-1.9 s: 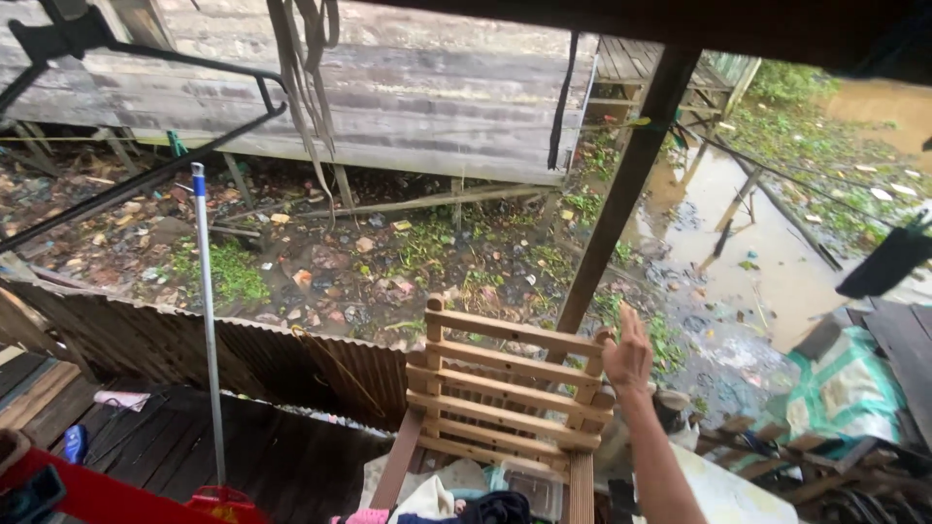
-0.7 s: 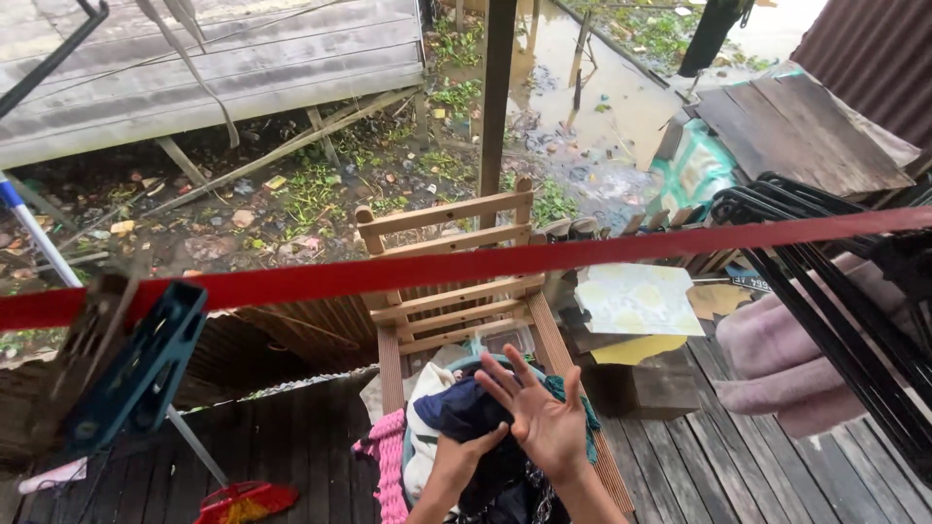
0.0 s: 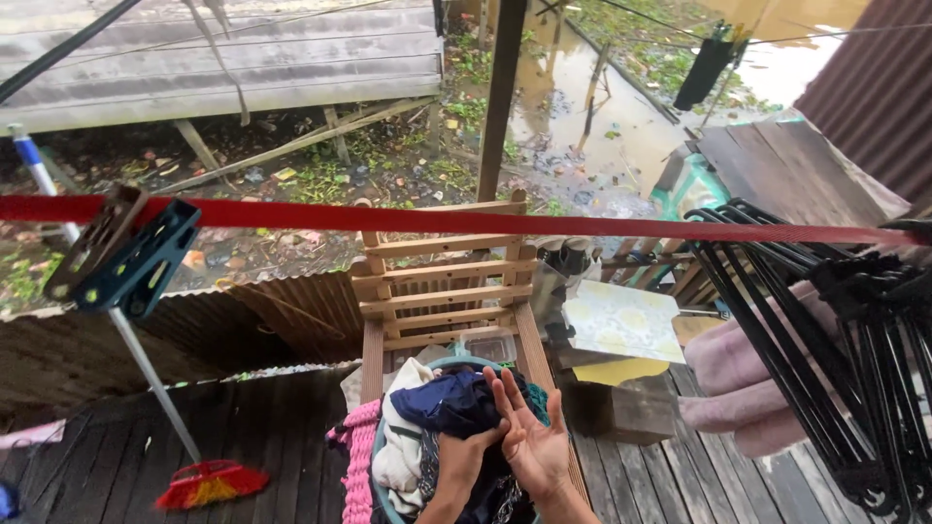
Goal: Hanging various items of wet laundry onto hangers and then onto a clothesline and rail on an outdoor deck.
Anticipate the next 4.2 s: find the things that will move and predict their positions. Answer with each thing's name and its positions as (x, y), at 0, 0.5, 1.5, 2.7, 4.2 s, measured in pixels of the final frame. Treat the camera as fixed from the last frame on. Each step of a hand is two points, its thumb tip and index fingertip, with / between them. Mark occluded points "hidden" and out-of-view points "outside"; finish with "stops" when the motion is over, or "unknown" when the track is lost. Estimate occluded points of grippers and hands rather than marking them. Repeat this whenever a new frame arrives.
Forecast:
dark navy garment: (470, 413) (471, 407) (505, 419) (478, 415) (476, 399)
left hand: (504, 427)/(487, 398) (465, 396)/(467, 395) (495, 435)/(490, 380) (477, 347)/(478, 339) (478, 291)/(474, 292)
right hand: (559, 389)/(505, 370) (529, 406)/(503, 391) (499, 392)/(492, 386) (565, 369)/(568, 359) (613, 353)/(609, 337)

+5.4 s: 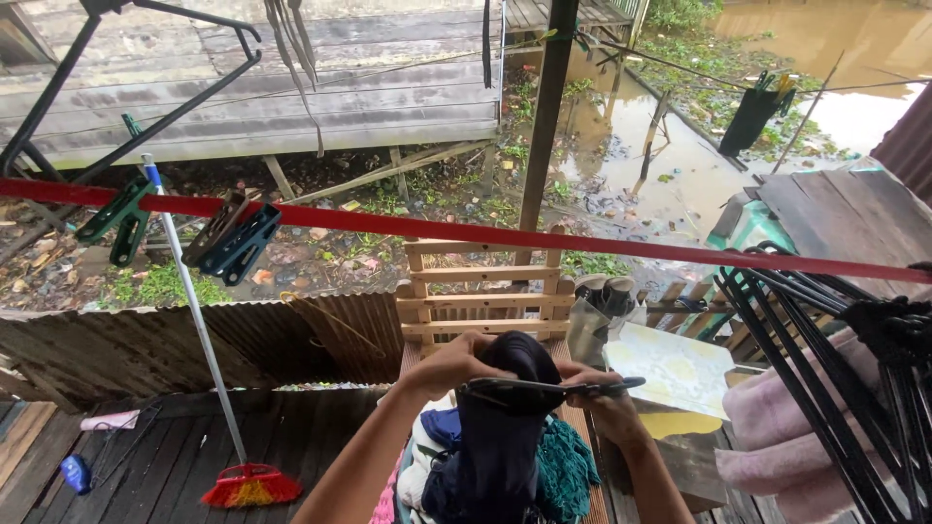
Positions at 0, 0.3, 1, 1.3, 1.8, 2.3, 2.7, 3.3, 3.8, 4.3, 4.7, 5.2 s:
dark navy garment: (499, 434) (503, 425) (484, 447) (491, 432) (498, 428) (491, 446) (504, 462) (492, 378) (498, 402) (472, 407) (463, 419) (407, 485)
black plastic hanger: (561, 389) (566, 373) (565, 394) (553, 397) (543, 407) (519, 425) (510, 414) (502, 310) (497, 341) (463, 343) (422, 357) (399, 400)
left hand: (510, 376)/(514, 372) (454, 345)/(456, 339) (533, 355)/(530, 372) (500, 366)/(501, 360) (436, 344)/(446, 326) (478, 358)/(473, 321) (492, 423)/(491, 406) (459, 324)/(455, 310) (464, 366)/(463, 363) (447, 359)/(440, 369) (401, 394)/(389, 383) (377, 446)/(373, 416)
right hand: (569, 402)/(565, 387) (574, 388)/(573, 377) (578, 392)/(581, 386) (563, 406)/(564, 396) (552, 417)/(558, 401) (528, 451)/(528, 430) (523, 426)/(532, 412) (589, 352)/(598, 329) (575, 381)/(586, 345) (543, 373)/(546, 362) (554, 384)/(559, 368) (486, 386)/(489, 342)

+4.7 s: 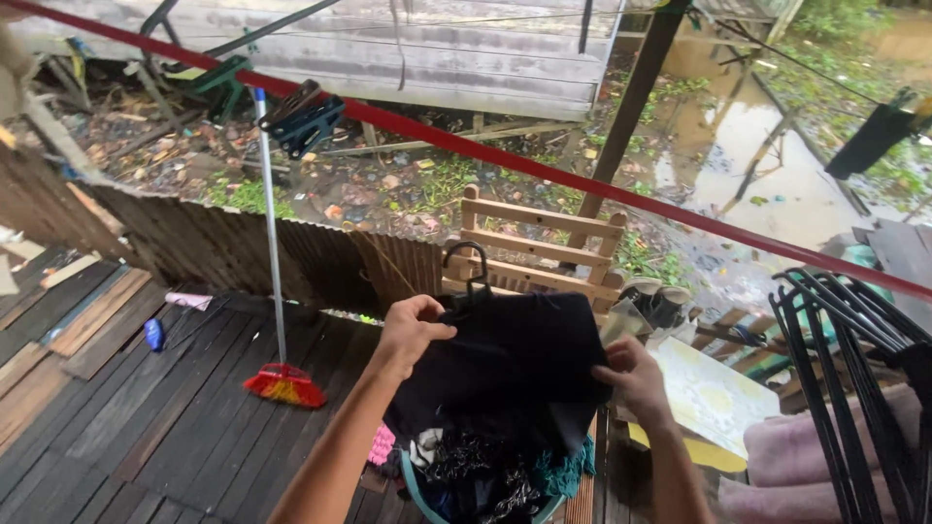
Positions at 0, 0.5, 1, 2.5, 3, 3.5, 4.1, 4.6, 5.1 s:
dark navy garment: (502, 371) (441, 409) (333, 410) (47, 438) outside outside outside outside outside
black plastic hanger: (478, 306) (451, 334) (322, 339) (26, 371) outside outside outside outside outside
left hand: (453, 331)/(444, 318) (422, 368)/(424, 342) (308, 339)/(310, 324) (7, 350)/outside outside outside outside outside outside
right hand: (597, 367)/(606, 353) (534, 343)/(547, 304) (356, 342)/(355, 335) (143, 332)/(114, 308) outside outside outside outside outside

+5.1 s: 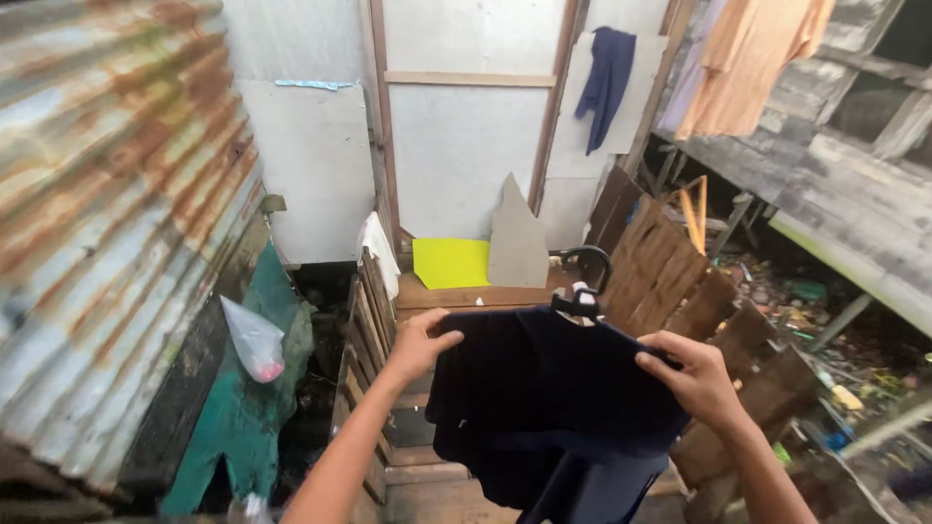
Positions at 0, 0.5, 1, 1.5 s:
dark navy garment: (553, 410) (507, 223) (426, 96) (379, 8)
black plastic hanger: (572, 317) (504, 165) (408, 27) outside
left hand: (460, 338)/(457, 328) (423, 197)/(425, 199) (338, 69)/(342, 78) outside
right hand: (642, 361)/(642, 347) (553, 179)/(559, 176) (452, 38)/(460, 37) outside

